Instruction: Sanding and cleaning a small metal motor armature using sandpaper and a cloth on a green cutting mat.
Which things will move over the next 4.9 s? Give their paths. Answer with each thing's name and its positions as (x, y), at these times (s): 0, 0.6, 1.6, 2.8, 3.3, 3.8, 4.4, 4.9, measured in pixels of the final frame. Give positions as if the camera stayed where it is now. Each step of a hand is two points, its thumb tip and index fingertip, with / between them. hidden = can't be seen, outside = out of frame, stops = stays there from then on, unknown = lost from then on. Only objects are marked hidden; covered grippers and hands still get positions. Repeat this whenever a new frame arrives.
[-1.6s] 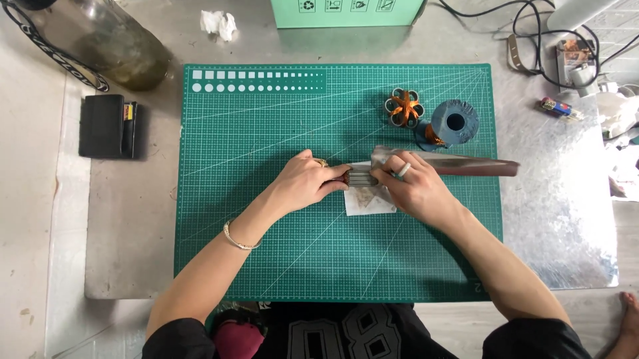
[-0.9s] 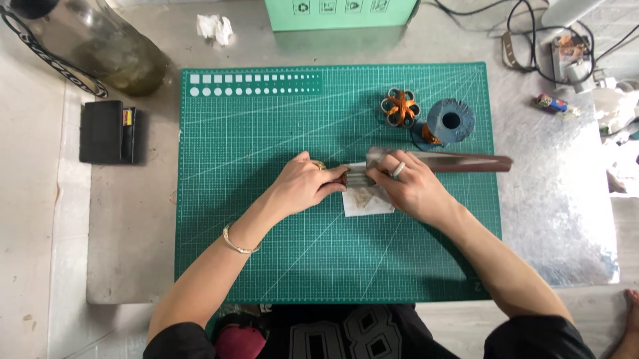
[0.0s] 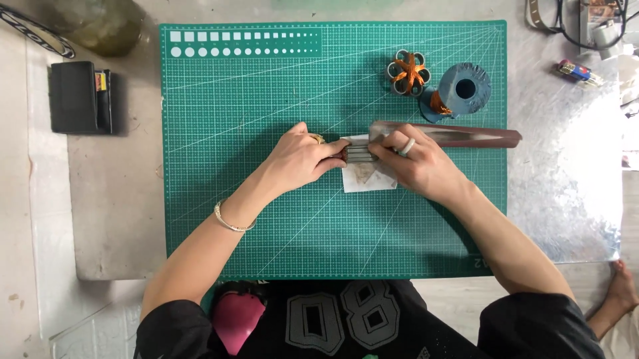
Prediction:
folded brown sandpaper strip: (445, 136) (447, 138) (446, 154) (452, 144) stops
right hand: (376, 153)/(374, 151) (390, 146)/(380, 146) (378, 163)/(374, 159) (397, 153)/(380, 150) (411, 152)/(383, 150) (404, 151)/(377, 151) stops

